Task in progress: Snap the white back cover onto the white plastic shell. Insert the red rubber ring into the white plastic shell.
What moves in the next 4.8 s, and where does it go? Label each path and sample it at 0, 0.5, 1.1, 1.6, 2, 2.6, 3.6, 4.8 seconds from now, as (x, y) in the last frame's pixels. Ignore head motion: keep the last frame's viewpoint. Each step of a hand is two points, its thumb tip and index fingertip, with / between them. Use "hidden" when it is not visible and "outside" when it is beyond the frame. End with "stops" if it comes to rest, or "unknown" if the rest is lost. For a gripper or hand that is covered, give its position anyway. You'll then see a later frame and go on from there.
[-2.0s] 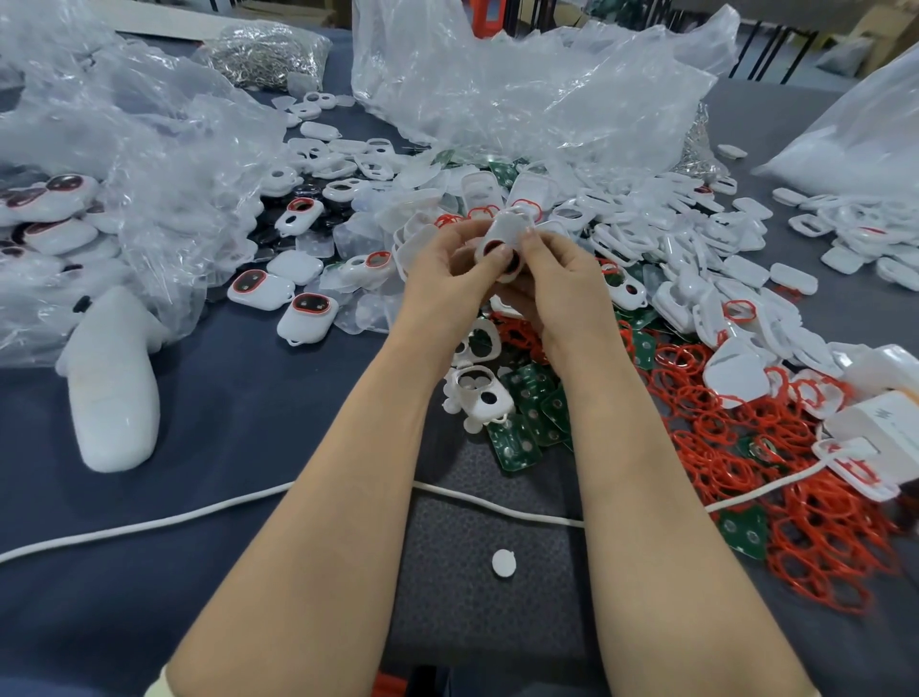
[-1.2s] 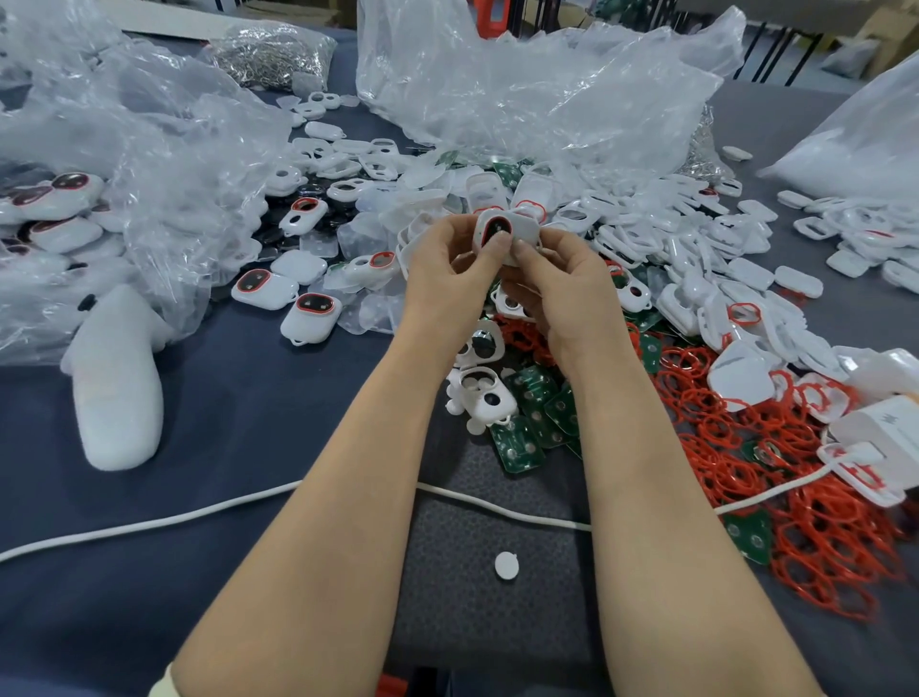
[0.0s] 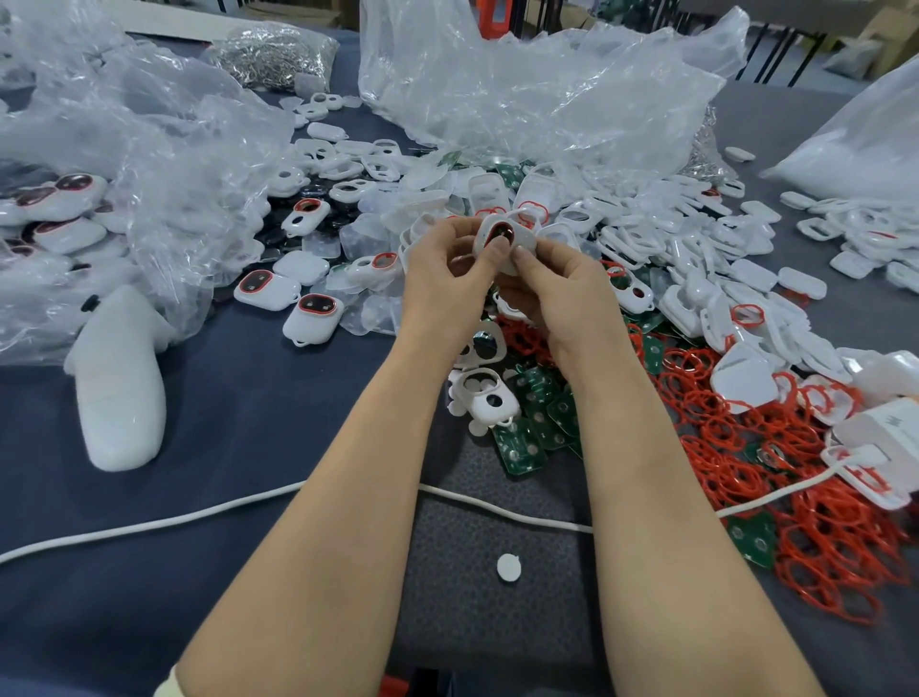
assembled white casing with red-rimmed black visor: (504, 240) (499, 241) (314, 241) (111, 242) stops
white plastic front shell: hidden hidden hidden hidden hidden hidden (478, 229) (502, 221)
red rubber ring: hidden hidden hidden hidden hidden hidden (520, 222) (522, 240)
left hand: (499, 239)/(494, 231) (495, 240)/(488, 224) (50, 19)/outside (205, 153)/(219, 152) (205, 150)/(187, 149) (304, 133)/(346, 166) (478, 211)/(489, 212) (498, 231)/(500, 231)
right hand: (512, 256)/(500, 246) (512, 255)/(500, 241) (188, 207)/(173, 185) (332, 171)/(317, 160) (344, 211)/(358, 186) (317, 153)/(345, 123) (533, 205)/(530, 206) (532, 231)/(540, 227)

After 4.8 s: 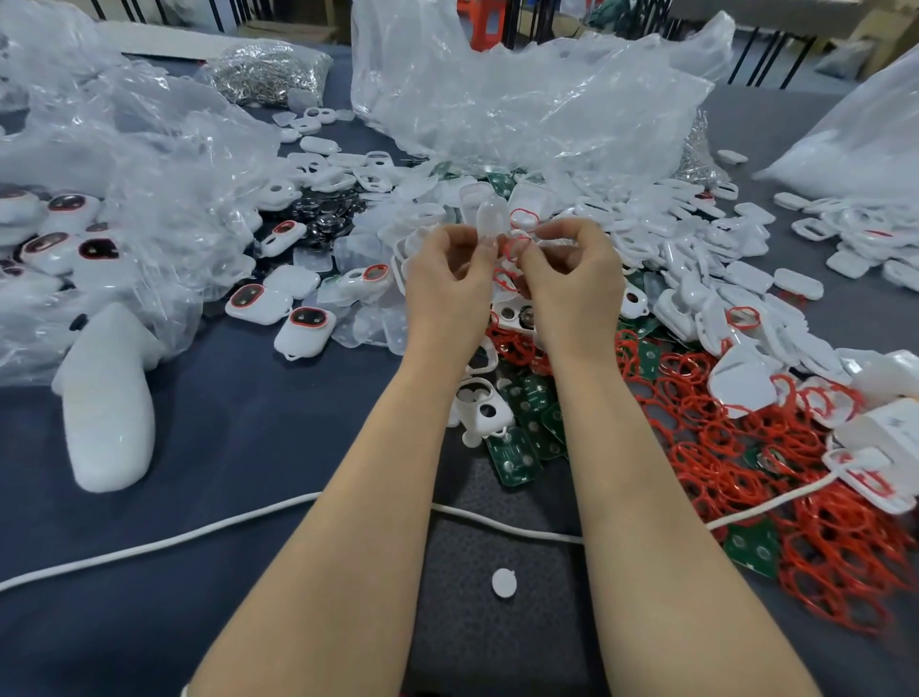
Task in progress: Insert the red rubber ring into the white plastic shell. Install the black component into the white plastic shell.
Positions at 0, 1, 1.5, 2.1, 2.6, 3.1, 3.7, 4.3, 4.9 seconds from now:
white plastic front shell: (491, 230) (499, 247) (502, 245) (494, 251) (501, 244) (496, 239) (516, 237) (211, 211) (244, 200)
red rubber ring: (513, 249) (507, 258) (510, 259) (503, 261) (510, 251) (499, 250) (512, 252) (198, 196) (235, 191)
left hand: (488, 240)/(489, 240) (477, 250)/(488, 248) (485, 248)/(493, 251) (494, 261)/(487, 260) (494, 249)/(488, 245) (484, 250)/(486, 248) (500, 255)/(506, 227) (196, 200)/(207, 200) (236, 190)/(241, 190)
right hand: (522, 239)/(530, 235) (525, 246)/(522, 252) (524, 244)/(521, 250) (521, 249)/(517, 262) (521, 239)/(508, 252) (506, 245)/(503, 250) (541, 205)/(517, 232) (333, 184)/(323, 159) (315, 218)/(293, 206)

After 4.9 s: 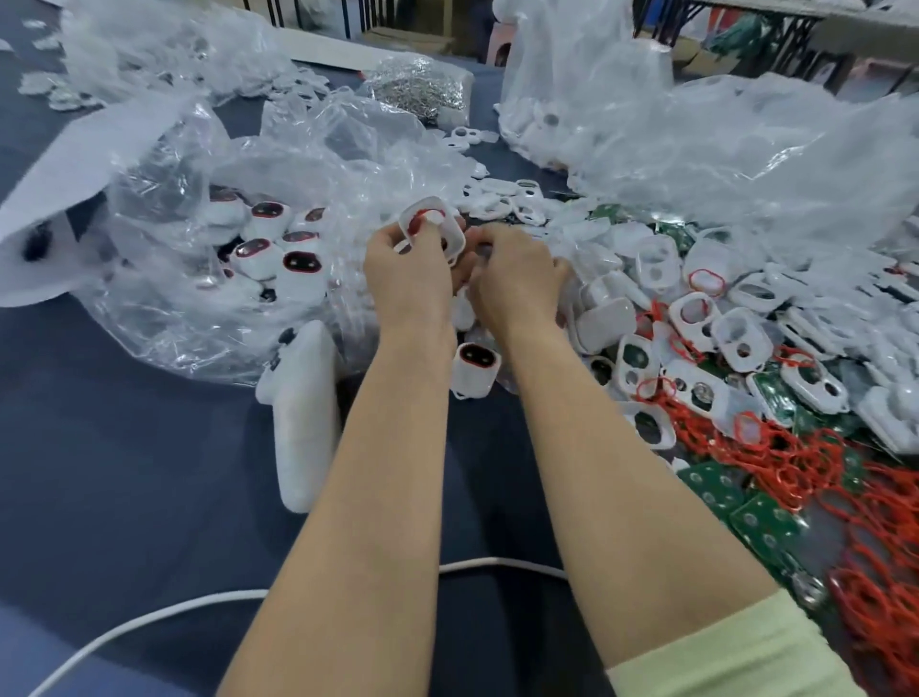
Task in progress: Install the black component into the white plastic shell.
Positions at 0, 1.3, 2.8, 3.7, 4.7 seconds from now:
white plastic front shell: (432, 230) (680, 316) (673, 317) (686, 318) (690, 335)
left hand: (430, 221)/(429, 219) (686, 314)/(685, 320) (677, 324)/(671, 318) (677, 316)/(690, 320) (684, 316)/(689, 333)
right hand: (486, 252)/(463, 236) (701, 321)/(690, 313) (707, 317)/(697, 305) (705, 314)/(724, 308) (699, 318)/(712, 315)

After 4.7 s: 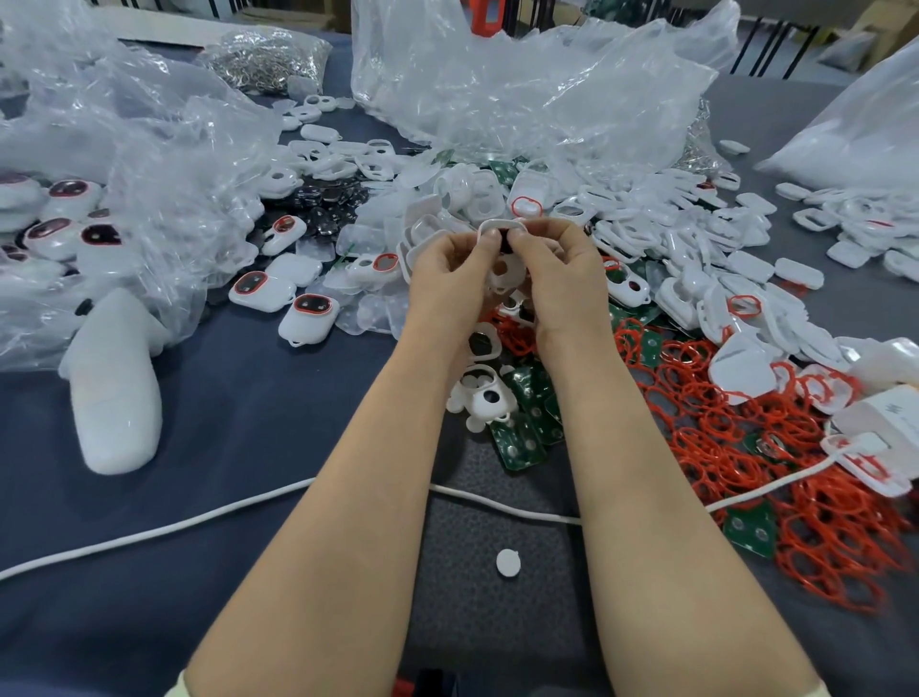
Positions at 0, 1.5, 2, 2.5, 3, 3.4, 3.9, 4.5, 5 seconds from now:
white plastic front shell: (503, 253) (482, 242) (503, 234) (498, 245) (510, 244) (503, 249) (488, 247) (505, 247) (505, 251)
red rubber ring: hidden hidden (509, 217) (502, 228) (510, 228) (496, 232) (482, 233) (505, 230) (503, 235)
black oval visor component: (504, 240) (484, 236) (509, 217) (502, 228) (510, 228) (496, 232) (484, 233) (507, 230) (505, 235)
left hand: (494, 236)/(501, 251) (478, 242)/(487, 233) (462, 227)/(471, 216) (481, 226)/(485, 226) (497, 229)/(498, 230) (494, 238)/(505, 242) (484, 235)/(486, 231) (493, 226)/(484, 237) (499, 234)/(487, 243)
right hand: (509, 236)/(515, 230) (501, 223)/(519, 229) (516, 229)/(504, 226) (508, 237)/(498, 239) (532, 209)/(506, 218) (517, 220)/(495, 224) (510, 232)/(493, 220) (525, 230)/(525, 229) (512, 226)/(508, 229)

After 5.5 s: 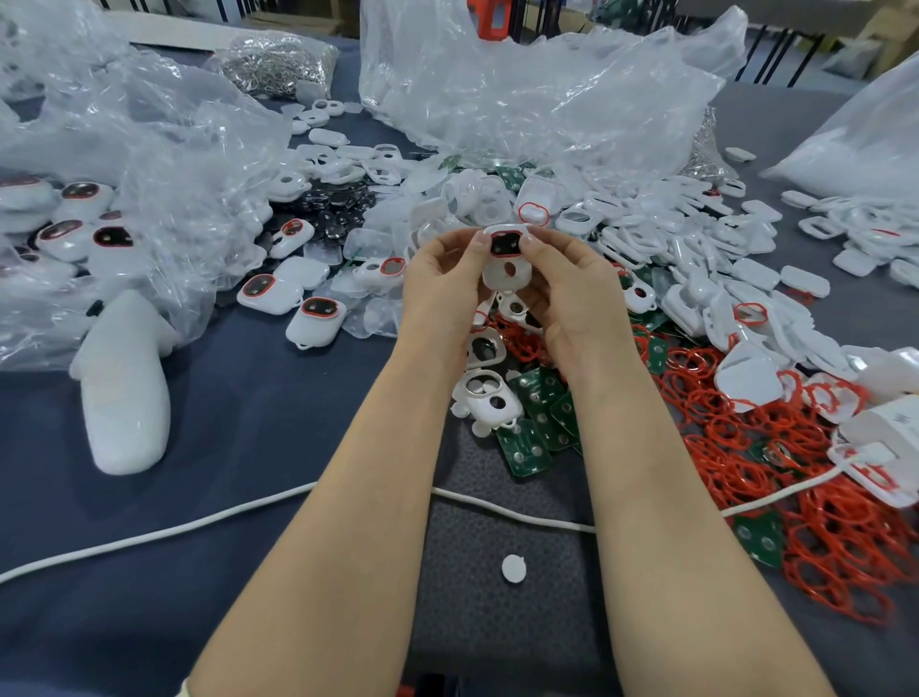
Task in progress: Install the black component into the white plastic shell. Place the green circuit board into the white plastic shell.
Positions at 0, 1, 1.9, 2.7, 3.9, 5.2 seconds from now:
white plastic front shell: (505, 257) (503, 258) (505, 259) (507, 252) (515, 247) (389, 221)
black oval visor component: (505, 243) (503, 242) (506, 243) (510, 236) (514, 229) (383, 211)
white bear-shaped shell: (491, 401) (491, 401) (491, 401) (491, 401) (491, 401) (472, 275)
left hand: (485, 238)/(488, 237) (485, 240)/(492, 240) (492, 238)/(496, 242) (489, 232)/(499, 227) (493, 227)/(501, 232) (388, 216)/(391, 214)
right hand: (517, 241)/(519, 232) (513, 245)/(519, 234) (514, 244)/(516, 240) (522, 236)/(517, 228) (525, 228)/(524, 234) (473, 289)/(487, 246)

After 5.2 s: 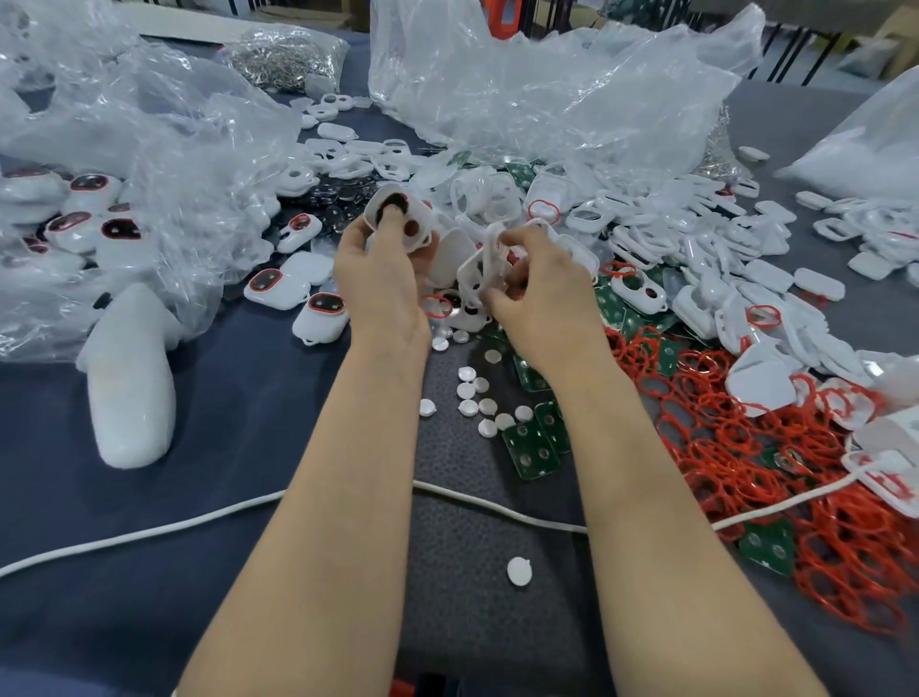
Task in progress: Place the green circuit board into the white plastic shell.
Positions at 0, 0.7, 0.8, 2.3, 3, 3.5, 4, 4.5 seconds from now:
white plastic front shell: (398, 217) (461, 229) (452, 222) (493, 242) (496, 239) (503, 231) stops
black oval visor component: (392, 207) (454, 218) (445, 209) (489, 230) (494, 229) stops
small round white button: hidden hidden hidden (532, 233) (521, 247) (510, 249) (513, 247) (510, 254)
white bear-shaped shell: (481, 273) (483, 308) (483, 308) hidden hidden hidden hidden hidden
left hand: (397, 212)/(400, 210) (452, 229)/(463, 218) (449, 219)/(459, 213) (483, 238)/(483, 238) (491, 246)/(486, 234) (505, 256)/(495, 233) (505, 254)/(499, 228) (499, 254)/(501, 241)
right hand: (482, 288)/(496, 244) (460, 381)/(482, 375) (476, 385)/(493, 377) (536, 234)/(538, 221) (519, 238)/(518, 236) (517, 244)/(518, 242) (516, 240)/(540, 234) (511, 234)/(525, 235)

